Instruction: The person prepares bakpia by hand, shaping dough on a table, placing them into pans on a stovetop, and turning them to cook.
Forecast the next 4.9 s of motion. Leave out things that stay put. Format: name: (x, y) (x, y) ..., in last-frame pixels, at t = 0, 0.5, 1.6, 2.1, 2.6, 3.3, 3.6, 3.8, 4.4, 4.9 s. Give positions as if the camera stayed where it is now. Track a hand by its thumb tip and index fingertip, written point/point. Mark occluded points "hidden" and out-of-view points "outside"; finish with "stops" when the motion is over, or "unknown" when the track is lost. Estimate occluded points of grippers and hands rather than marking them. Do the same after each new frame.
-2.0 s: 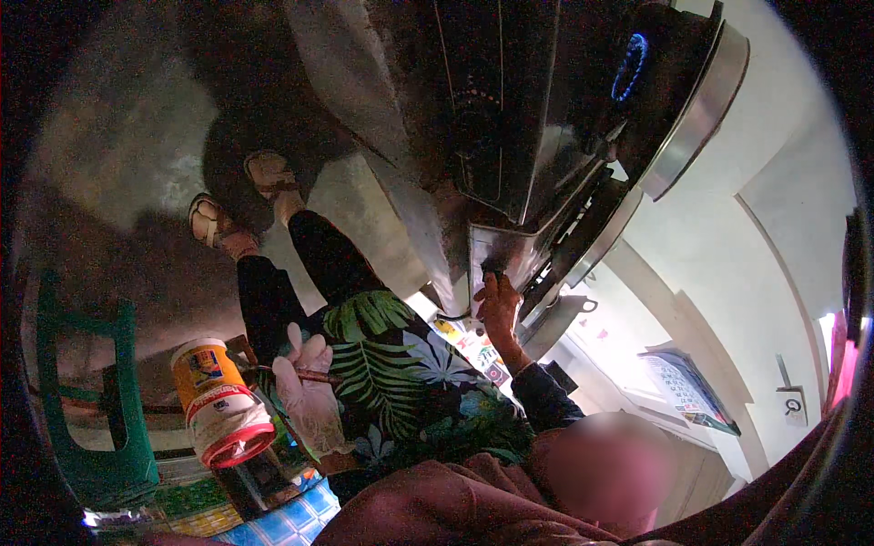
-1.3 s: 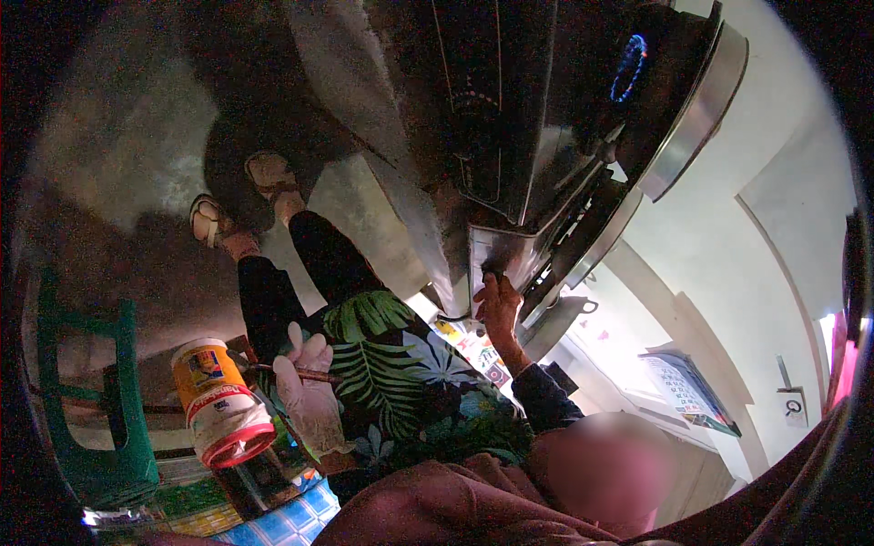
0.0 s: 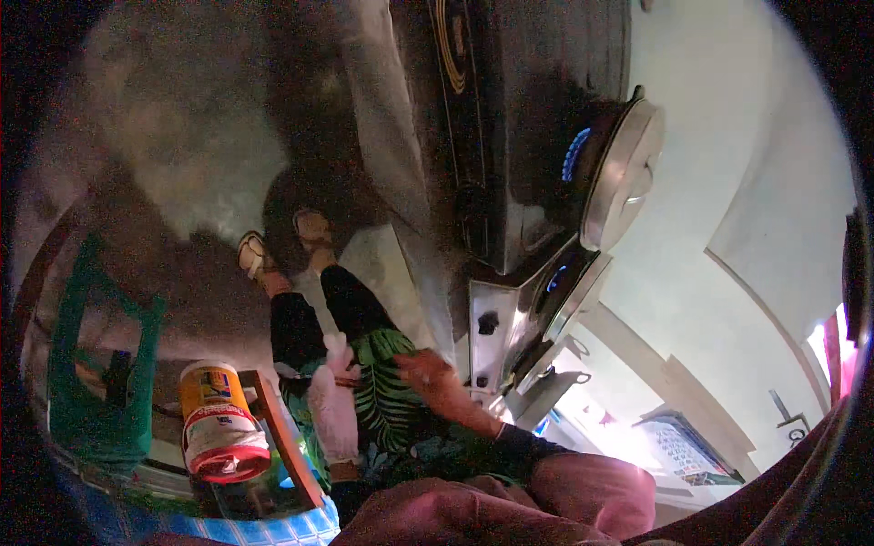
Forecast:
black knob of black Rinnai stove: (471, 227) (471, 227) (475, 199) (474, 200) (477, 199) (468, 218) (468, 218) (468, 218) (468, 218) hidden
left hand: (325, 368)/(342, 352) (326, 368)/(351, 344) (307, 381)/(333, 358) (307, 380)/(333, 355) (308, 376)/(333, 354) (311, 378)/(333, 353) (309, 378)/(334, 351) (308, 377)/(332, 349) (314, 371)/(335, 345) (318, 389)/(332, 356)
right hand: (405, 376)/(400, 360) (439, 317)/(439, 309) (462, 210)/(487, 189) (463, 209)/(489, 189) (465, 210)/(489, 190) (429, 298)/(425, 277) (382, 365)/(378, 337) (382, 360)/(375, 332) (387, 353)/(370, 329) (383, 331)/(380, 310)

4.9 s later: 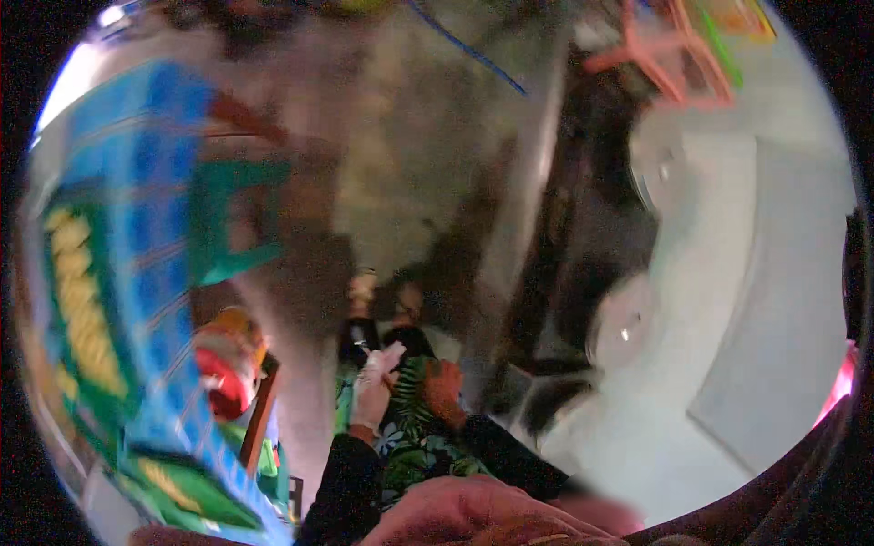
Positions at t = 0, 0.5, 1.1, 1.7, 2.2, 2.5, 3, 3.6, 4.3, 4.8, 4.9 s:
small wooden-handled metal spatula: (374, 358) (350, 363) (161, 291) (92, 348) (410, 184) (628, 91) (676, 36) outside (224, 67) hidden hidden
left hand: (377, 354)/(396, 347) (330, 385)/(352, 352) (193, 459)/(218, 422) (158, 418)/(178, 388) (221, 384)/(254, 358) (240, 315)/(277, 301) (422, 120)/(446, 139) (449, 43)/(464, 62) (300, 261)/(289, 243) (234, 528)/(222, 498) (222, 532)/(209, 502)
right hand: (419, 375)/(426, 362) (369, 381)/(365, 365) (177, 317)/(182, 304) (121, 377)/(127, 361) (389, 234)/(389, 229) (603, 102)/(592, 101) (676, 42)/(669, 43) (672, 44)/(676, 41) (245, 68)/(241, 83) unknown

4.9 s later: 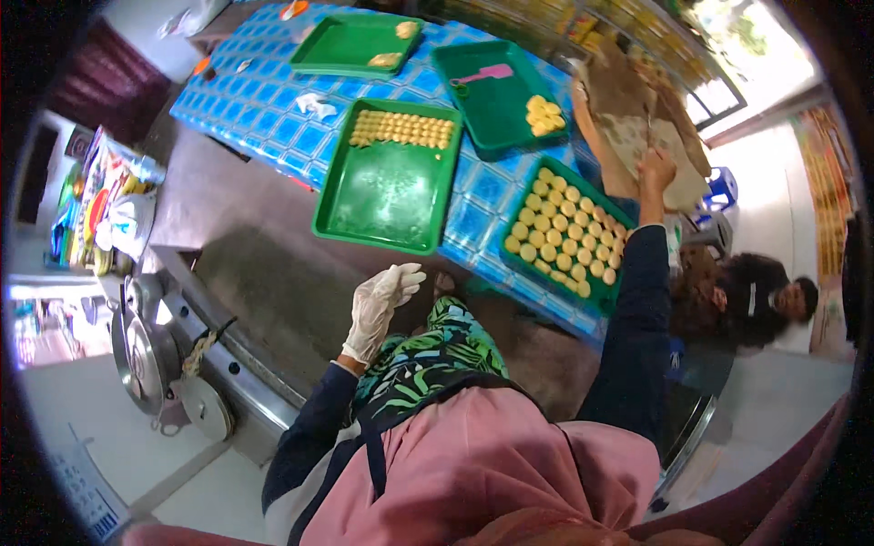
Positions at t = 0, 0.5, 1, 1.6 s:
left hand: (392, 272)/(411, 269) (353, 198)/(369, 202) (344, 195)/(358, 203) (385, 213)/(394, 181)
right hand: (652, 152)/(647, 153) (375, 167)/(373, 158) (373, 164)/(375, 162) (410, 194)/(410, 179)

